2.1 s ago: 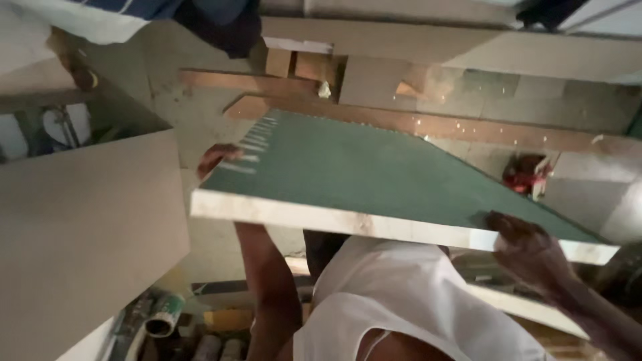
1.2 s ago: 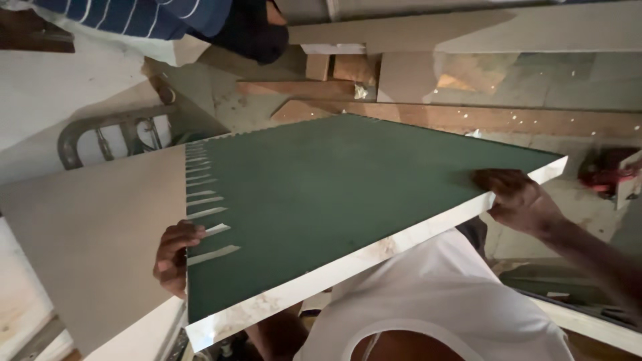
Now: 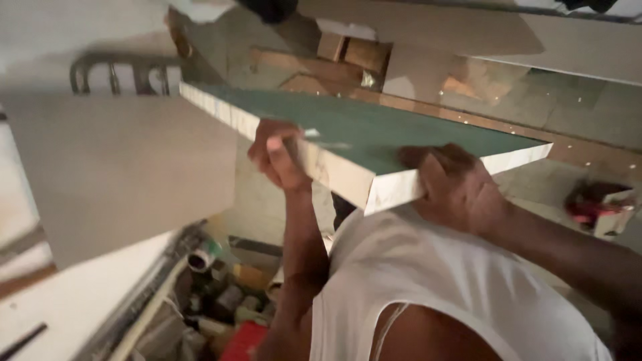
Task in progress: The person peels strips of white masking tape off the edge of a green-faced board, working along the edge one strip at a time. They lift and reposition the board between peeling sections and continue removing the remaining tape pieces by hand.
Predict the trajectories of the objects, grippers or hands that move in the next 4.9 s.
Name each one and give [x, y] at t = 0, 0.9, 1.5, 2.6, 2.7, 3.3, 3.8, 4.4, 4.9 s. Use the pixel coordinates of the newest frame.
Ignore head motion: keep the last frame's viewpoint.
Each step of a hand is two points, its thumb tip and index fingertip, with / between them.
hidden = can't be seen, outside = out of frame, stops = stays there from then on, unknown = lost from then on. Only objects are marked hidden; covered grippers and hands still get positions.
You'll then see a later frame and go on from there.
green-faced board with white edges: [356, 135] [379, 127] [459, 143] [477, 136] [475, 136] [455, 140] [423, 141] [431, 150] [433, 157]
left hand: [273, 144]/[294, 137] [282, 113]/[281, 82] [379, 156]/[391, 141] [416, 160]/[426, 153] [415, 160]/[423, 153] [385, 144]/[390, 120] [284, 132]/[286, 113] [276, 140]/[282, 127] [283, 147]/[303, 124]
right hand: [415, 195]/[403, 160] [497, 192]/[516, 145] [624, 191]/[604, 181] [597, 190]/[604, 177] [613, 195]/[632, 176] [490, 167]/[496, 144] [503, 195]/[512, 171] [496, 218]/[499, 197] [489, 224]/[495, 205]

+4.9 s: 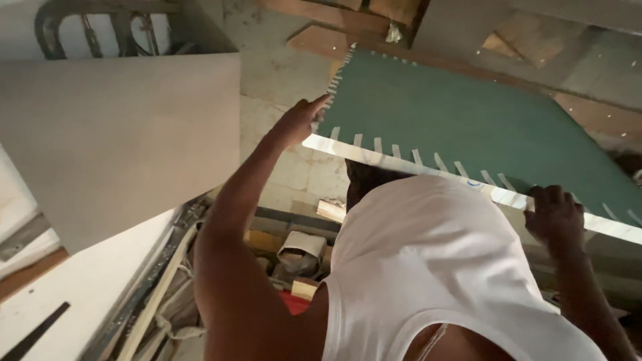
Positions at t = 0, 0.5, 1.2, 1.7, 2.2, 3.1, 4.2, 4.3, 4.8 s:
green-faced board with white edges: [471, 135] [471, 136] [468, 133] [467, 133] [467, 135] [467, 131] [465, 122] [466, 122] [467, 129]
crumpled wad of masking tape: hidden hidden hidden hidden hidden [294, 127] [308, 135] [306, 134] [286, 170]
left hand: [307, 124]/[330, 98] [307, 122]/[325, 110] [310, 125]/[324, 122] [304, 126]/[311, 123] [302, 125]/[309, 122] [294, 96]/[291, 96] [305, 145]/[309, 128] [306, 142]/[312, 124] [285, 171]/[286, 164]
right hand: [527, 212]/[536, 192] [522, 213]/[532, 193] [521, 216]/[532, 193] [521, 217]/[530, 196] [520, 218]/[531, 198] [521, 215]/[535, 197] [539, 194]/[552, 167] [540, 192]/[550, 166] [533, 200]/[545, 175]

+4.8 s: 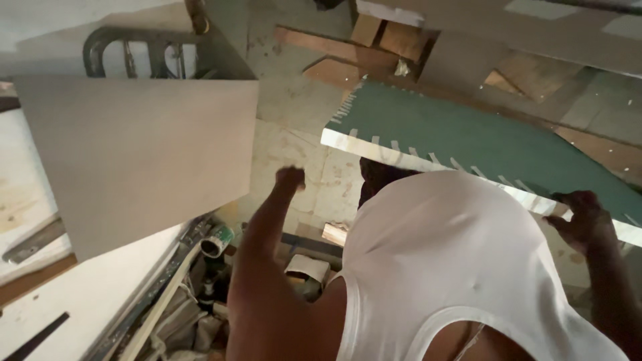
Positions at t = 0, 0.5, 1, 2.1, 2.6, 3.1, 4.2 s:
green-faced board with white edges: [476, 150] [499, 154] [505, 156] [491, 155] stops
crumpled wad of masking tape: [300, 185] [436, 141] [404, 121] [454, 166] [450, 164] [458, 159] [425, 122]
left hand: [299, 186]/[300, 179] [410, 167]/[428, 159] [396, 129]/[405, 134] [340, 137]/[359, 106] [338, 135]/[366, 111] [335, 137]/[358, 123] [341, 190]/[343, 184]
right hand: [545, 219]/[556, 195] [436, 165]/[435, 151] [431, 147]/[436, 150] [474, 170]/[470, 164] [469, 171]/[466, 167] [463, 171]/[462, 165] [427, 158]/[425, 133]

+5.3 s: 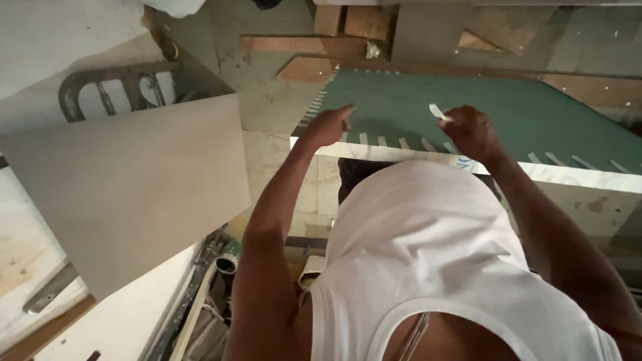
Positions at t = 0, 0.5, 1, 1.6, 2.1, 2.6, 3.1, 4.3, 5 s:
green-faced board with white edges: [466, 122] [464, 120] [466, 122] [466, 122] [471, 122] [470, 121] [473, 122] [483, 117] [509, 135]
crumpled wad of masking tape: [438, 112] [453, 131] [455, 129] [438, 117] [409, 100] [457, 131] [458, 131] [478, 81] [477, 112]
left hand: [338, 125]/[357, 99] [342, 127]/[361, 97] [342, 129]/[374, 108] [321, 186]/[335, 181] [361, 120]/[368, 86] [361, 127]/[378, 94] [360, 127]/[384, 98] [355, 174]/[371, 168] [473, 108]/[481, 92]
right hand: [445, 127]/[443, 123] [468, 137]/[463, 136] [465, 138]/[465, 133] [445, 120]/[442, 109] [423, 103]/[422, 95] [481, 136]/[473, 133] [479, 135]/[471, 132] [484, 99]/[491, 81] [477, 110]/[477, 95]

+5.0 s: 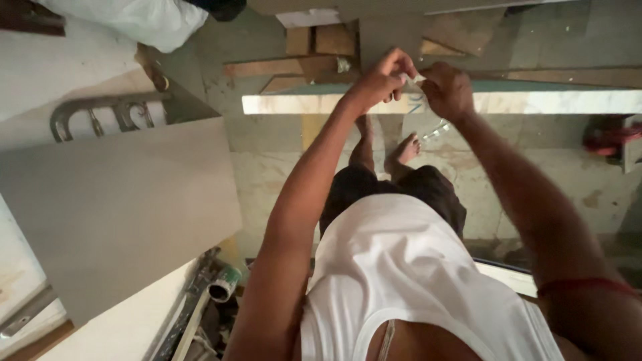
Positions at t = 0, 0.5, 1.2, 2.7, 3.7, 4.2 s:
green-faced board with white edges: [451, 98] [457, 96] [439, 104] [406, 83] [428, 81] [401, 69]
crumpled wad of masking tape: [415, 79] [424, 66] [443, 180] hidden [397, 7] [350, 92]
left hand: [408, 73]/[413, 57] [322, 130]/[320, 93] [311, 118]/[315, 102] [322, 98]/[315, 77] [315, 114]/[316, 82] [316, 128]/[321, 82]
right hand: [417, 79]/[413, 64] [440, 65]/[438, 58] [445, 177]/[446, 158] [427, 134]/[427, 130] outside [341, 90]/[339, 85]

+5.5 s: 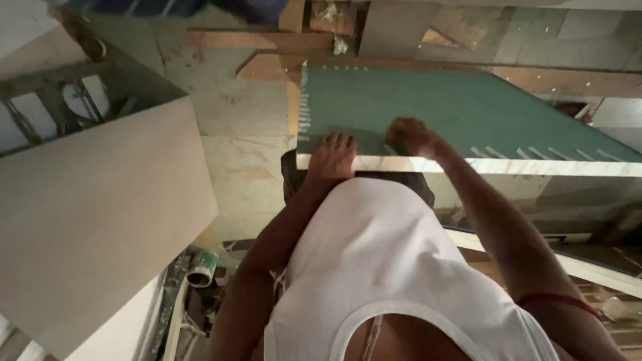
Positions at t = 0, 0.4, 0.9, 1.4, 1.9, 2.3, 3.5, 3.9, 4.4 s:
white masking tape strip: [391, 149] [394, 143] [396, 172] hidden hidden hidden hidden hidden hidden
white masking tape strip: hidden [422, 148] [422, 148] [422, 148] [422, 141] [431, 136] hidden hidden hidden
left hand: [351, 160]/[350, 140] [354, 163]/[357, 137] [352, 152]/[362, 124] [352, 154]/[358, 138] [348, 157]/[354, 143] [351, 160]/[355, 147] [351, 158]/[352, 145] stops
right hand: [389, 136]/[384, 131] [395, 137]/[383, 126] [406, 193]/[405, 190] [412, 120]/[411, 121] [408, 134]/[409, 132] [426, 121]/[423, 126] [422, 134]/[422, 134] [427, 127]/[429, 132] [423, 132]/[424, 131]

